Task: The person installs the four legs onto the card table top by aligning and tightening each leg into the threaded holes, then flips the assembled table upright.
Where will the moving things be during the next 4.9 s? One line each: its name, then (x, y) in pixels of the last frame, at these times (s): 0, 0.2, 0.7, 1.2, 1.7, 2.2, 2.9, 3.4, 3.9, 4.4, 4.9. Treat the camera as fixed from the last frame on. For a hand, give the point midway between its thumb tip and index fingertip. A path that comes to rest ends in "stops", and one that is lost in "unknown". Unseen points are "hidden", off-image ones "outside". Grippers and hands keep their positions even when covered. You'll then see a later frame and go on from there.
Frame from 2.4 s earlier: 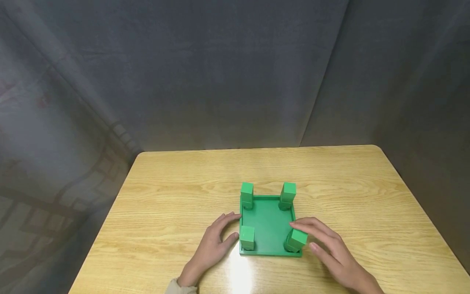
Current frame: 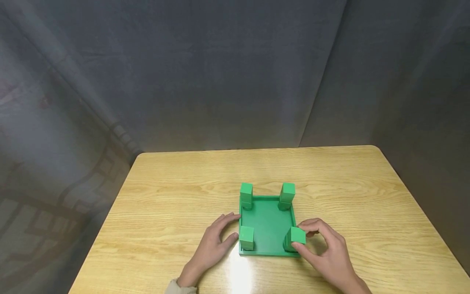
green table top with attached legs: (268, 226) (268, 226) (268, 226) (268, 226) (268, 226) (268, 225) (276, 217) (280, 229) (285, 230) (284, 225) (281, 216)
green table leg: (295, 238) (295, 239) (295, 239) (295, 239) (295, 239) (295, 238) (303, 224) (309, 218) (310, 196) (301, 181) hidden
right hand: (300, 241) (300, 237) (301, 237) (299, 238) (298, 239) (296, 239) (310, 231) (323, 234) (325, 233) (334, 226) (326, 213)

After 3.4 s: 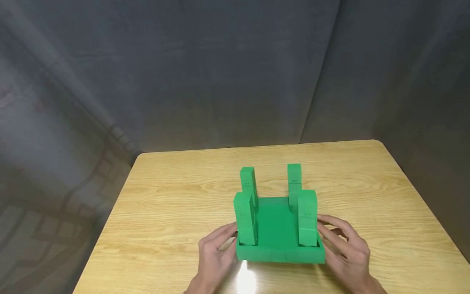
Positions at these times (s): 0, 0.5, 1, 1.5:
green table top with attached legs: (278, 229) (283, 229) (282, 224) (280, 215)
green table leg: (308, 217) (308, 195) (299, 179) hidden
left hand: (245, 231) (247, 227) (244, 211) (242, 199)
right hand: (321, 233) (323, 232) (333, 225) (326, 211)

